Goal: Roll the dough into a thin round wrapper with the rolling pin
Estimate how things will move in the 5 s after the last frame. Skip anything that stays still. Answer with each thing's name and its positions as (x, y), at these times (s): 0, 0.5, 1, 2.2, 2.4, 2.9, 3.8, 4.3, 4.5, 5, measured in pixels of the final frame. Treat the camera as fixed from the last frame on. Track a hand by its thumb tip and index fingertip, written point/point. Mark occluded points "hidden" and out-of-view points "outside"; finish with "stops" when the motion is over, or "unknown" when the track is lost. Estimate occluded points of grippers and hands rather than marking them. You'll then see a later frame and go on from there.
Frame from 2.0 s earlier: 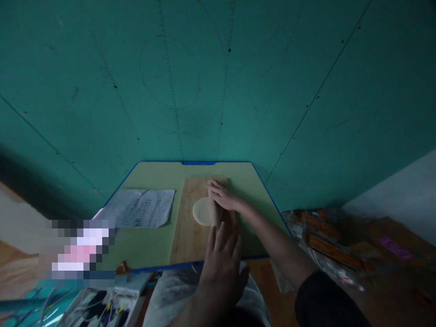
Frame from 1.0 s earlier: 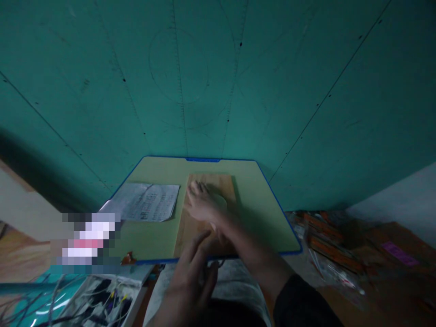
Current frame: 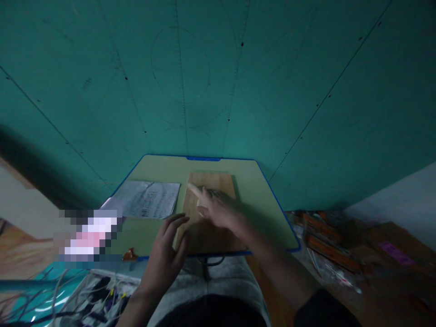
wooden rolling pin: (212, 205) (204, 203) (207, 203) (204, 193) (209, 211) (202, 197) (203, 206) (208, 199) (204, 197) (211, 198)
left hand: (187, 232)/(190, 221) (187, 216)/(189, 203) (203, 202)/(200, 202) (199, 189)/(193, 183) (202, 216)/(198, 202) (197, 202)/(191, 197) (204, 221)/(196, 206) (208, 204)/(197, 191) (203, 196)/(193, 187) (207, 201)/(197, 188)
right hand: (198, 206)/(200, 191) (197, 215)/(201, 195) (206, 207)/(215, 192) (208, 181)/(209, 180) (215, 201)/(214, 191) (205, 182)/(204, 178) (201, 189)/(202, 186) (212, 189)/(211, 185) (212, 189)/(212, 184) (220, 196)/(218, 187)

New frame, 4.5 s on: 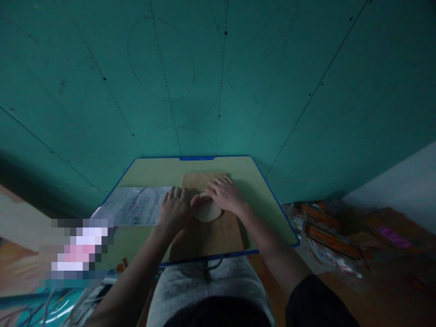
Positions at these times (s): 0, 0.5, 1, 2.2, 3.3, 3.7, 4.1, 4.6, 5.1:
wooden rolling pin: (200, 199) (206, 199) (209, 208) (206, 207) (214, 208) (201, 207) (212, 217) (209, 203) (215, 205)
left hand: (198, 198)/(187, 189) (202, 203)/(192, 190) (202, 222)/(193, 200) (200, 186)/(200, 180) (227, 183)/(226, 182) (203, 183)/(205, 177) (229, 186)/(226, 175) (218, 228)/(212, 203) (236, 236)/(233, 211)
right hand: (206, 190)/(207, 185) (215, 197)/(213, 187) (219, 219)/(219, 201) (207, 243)/(209, 212) (205, 251)/(205, 229) (171, 265)/(175, 246) (213, 250)/(206, 231) (199, 180)/(196, 181) (209, 186)/(206, 181)

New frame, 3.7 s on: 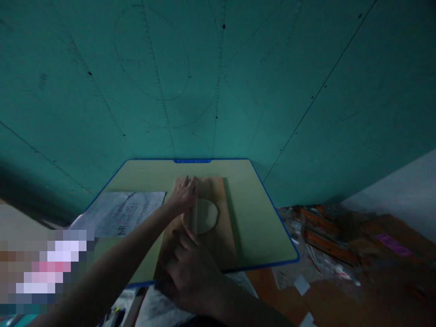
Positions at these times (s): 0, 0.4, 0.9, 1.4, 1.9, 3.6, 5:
wooden rolling pin: (193, 216) (205, 226) (201, 211) (208, 214) (204, 212) (194, 212) (203, 221)
left hand: (196, 189)/(199, 181) (224, 193)/(221, 180) (210, 240)/(204, 213) (229, 250)/(227, 222) (206, 250)/(209, 224) (179, 217)/(180, 208) (196, 233)/(185, 213)
right hand: (154, 286)/(160, 262) (201, 270)/(195, 246) (192, 185)/(188, 186) (203, 192)/(199, 186) (199, 196)/(196, 186) (198, 194)/(199, 188) (220, 225)/(215, 205)

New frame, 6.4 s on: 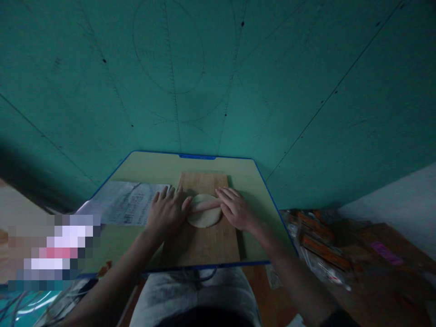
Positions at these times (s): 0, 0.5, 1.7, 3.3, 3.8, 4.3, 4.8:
wooden rolling pin: (203, 206) (206, 210) (208, 211) (199, 213) (206, 212) (212, 217) (205, 217)
left hand: (190, 199)/(184, 191) (190, 203)/(186, 195) (195, 193)/(194, 184) (202, 184)/(204, 181) (224, 188)/(222, 184) (236, 195)/(233, 185) (228, 197)/(227, 189)
right hand: (221, 203)/(213, 192) (225, 215)/(216, 199) (220, 214)/(216, 204) (181, 257)/(178, 232) (179, 268)/(184, 246) (177, 275)/(175, 243) (150, 266)/(150, 234)

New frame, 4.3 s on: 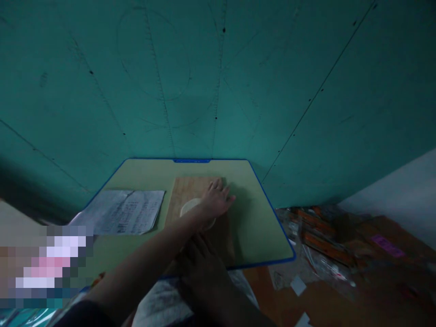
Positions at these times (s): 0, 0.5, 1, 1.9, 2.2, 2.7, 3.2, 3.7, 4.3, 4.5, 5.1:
wooden rolling pin: (206, 221) (200, 222) (198, 217) (205, 221) (196, 207) (198, 207) (199, 217) (199, 226) (199, 218) (203, 214) (203, 215)
left hand: (231, 197)/(228, 188) (223, 200)/(222, 192) (189, 222)/(192, 204) (206, 244)/(196, 218) (187, 202)/(178, 190) (193, 200)/(185, 186) (192, 217)/(187, 198) (190, 214)/(187, 197) (188, 208)/(188, 203) (191, 214)/(189, 209) (190, 210)/(189, 198)
right hand: (171, 283)/(168, 250) (143, 275)/(143, 243) (219, 217)/(210, 215) (211, 207)/(210, 194) (203, 189)/(203, 186) (208, 198)/(210, 190) (211, 219)/(212, 203) (210, 226)/(206, 210) (207, 229)/(208, 207) (210, 203)/(213, 192) (216, 210)/(216, 197)

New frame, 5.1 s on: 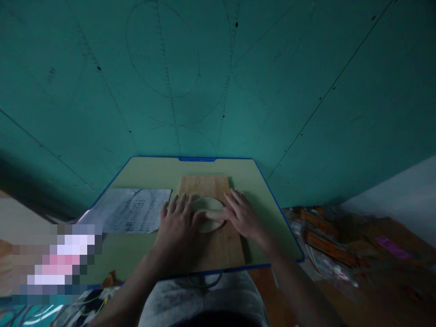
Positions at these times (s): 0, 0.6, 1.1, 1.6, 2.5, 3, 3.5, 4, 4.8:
wooden rolling pin: (211, 214) (213, 215) (222, 215) (211, 221) (210, 228) (199, 214) (217, 216) (218, 221) (208, 215)
left hand: (197, 209)/(196, 197) (199, 204)/(198, 194) (216, 189)/(214, 188) (215, 200)/(217, 198) (233, 206)/(231, 189) (194, 244)/(201, 218) (226, 252)/(225, 227) (213, 254)/(216, 229) (203, 228)/(193, 210)
right hand: (224, 209)/(223, 196) (225, 218)/(224, 202) (229, 226)/(220, 210) (200, 264)/(197, 240) (228, 252)/(218, 244) (185, 187)/(184, 189) (209, 195)/(207, 187) (213, 199)/(211, 188) (208, 199)/(207, 190)

